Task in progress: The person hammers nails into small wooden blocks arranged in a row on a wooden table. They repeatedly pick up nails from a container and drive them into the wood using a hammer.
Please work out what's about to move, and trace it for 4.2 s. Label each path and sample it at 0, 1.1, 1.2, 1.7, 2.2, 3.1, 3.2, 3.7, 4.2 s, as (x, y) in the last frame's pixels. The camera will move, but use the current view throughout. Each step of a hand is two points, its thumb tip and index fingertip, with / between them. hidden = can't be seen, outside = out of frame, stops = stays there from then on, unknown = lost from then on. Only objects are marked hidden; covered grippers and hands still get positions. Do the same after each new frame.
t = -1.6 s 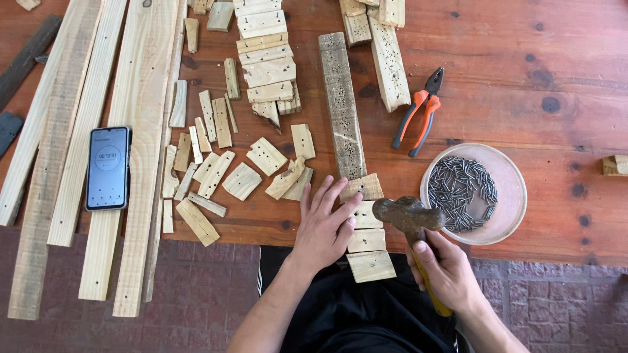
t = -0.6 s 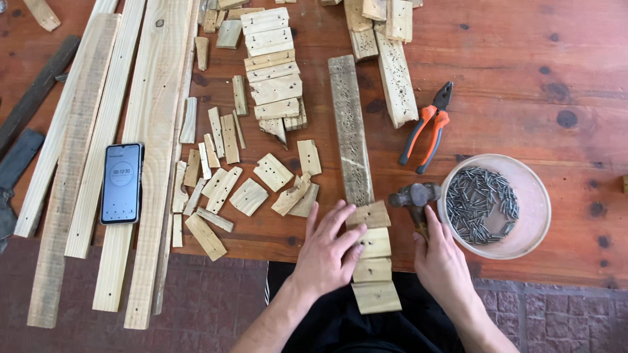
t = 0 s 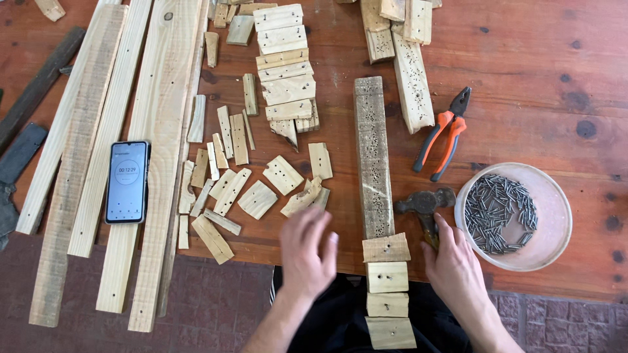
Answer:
narrow jagged wood scrap: (302, 197) (373, 222) (355, 208) (281, 198) (282, 207) stops
square pale wood block: (320, 200) (320, 200) (320, 200) (320, 200) (383, 219) (381, 219) (379, 220) (372, 219) (370, 220)
left hand: (337, 235)/(329, 215) (353, 234)/(354, 224) (340, 227)/(340, 216) (321, 220)/(303, 209) (372, 240)/(370, 219) (388, 232)/(391, 215) (388, 233)/(391, 217) (387, 234)/(389, 220) (384, 233)/(387, 222)
right hand: (425, 246)/(437, 215) (431, 244)/(438, 219) (432, 243)/(439, 218) (432, 243)/(440, 216) (431, 243)/(439, 218) (453, 254)/(465, 230) (449, 257)/(459, 232) (476, 232)/(475, 217) (468, 227)/(470, 230)

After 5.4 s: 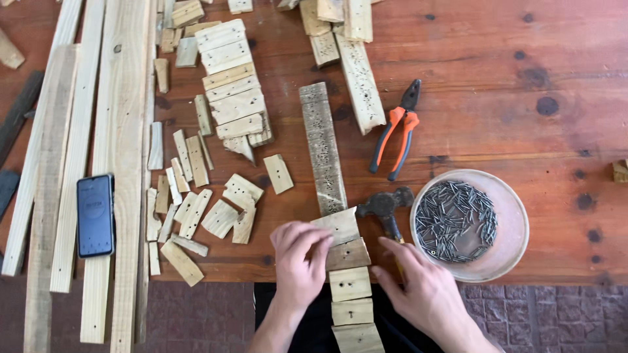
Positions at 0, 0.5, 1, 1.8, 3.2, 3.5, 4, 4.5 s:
hammer with yellow handle: (394, 235) (391, 231) (391, 234) (383, 257) (425, 277) (422, 263) (412, 253) (409, 242)
long hole-riddled beam with nailed blocks: (334, 206) (334, 206) (334, 206) (334, 206) (334, 206) (334, 206) (326, 210) (307, 229)
square pale wood block: (337, 227) (338, 227) (336, 227) (337, 221) (332, 230) (337, 228) (331, 228) (308, 248)
left hand: (333, 241)/(331, 236) (334, 231)/(334, 230) (335, 232)/(333, 230) (337, 231)/(334, 230) (317, 233)/(315, 215) (363, 239)/(312, 198) (340, 238)/(311, 191) (316, 259)/(291, 217)
right hand: (377, 272)/(381, 241) (379, 258)/(395, 222) (375, 234)/(393, 197) (364, 266)/(372, 215) (405, 288)/(424, 232) (402, 268)/(416, 223) (400, 260)/(405, 219) (400, 251)/(398, 213)

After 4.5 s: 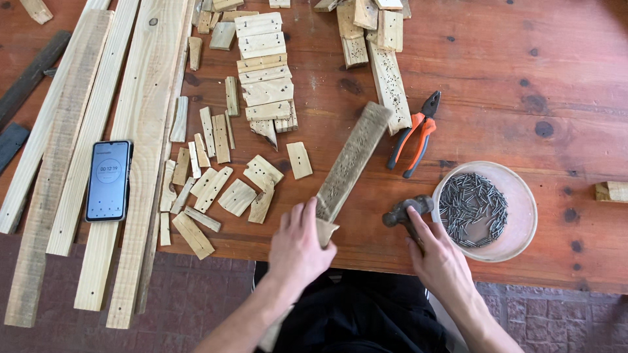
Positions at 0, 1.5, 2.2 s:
long hole-riddled beam with nailed blocks: (322, 216) (372, 234) (365, 221)
square pale wood block: (325, 231) (365, 191) (361, 190)
left hand: (331, 244)/(312, 200) (347, 237)/(374, 222) (274, 223)/(269, 210)
right hand: (409, 243)/(411, 208) (372, 282)/(397, 243) (360, 268)/(387, 239)

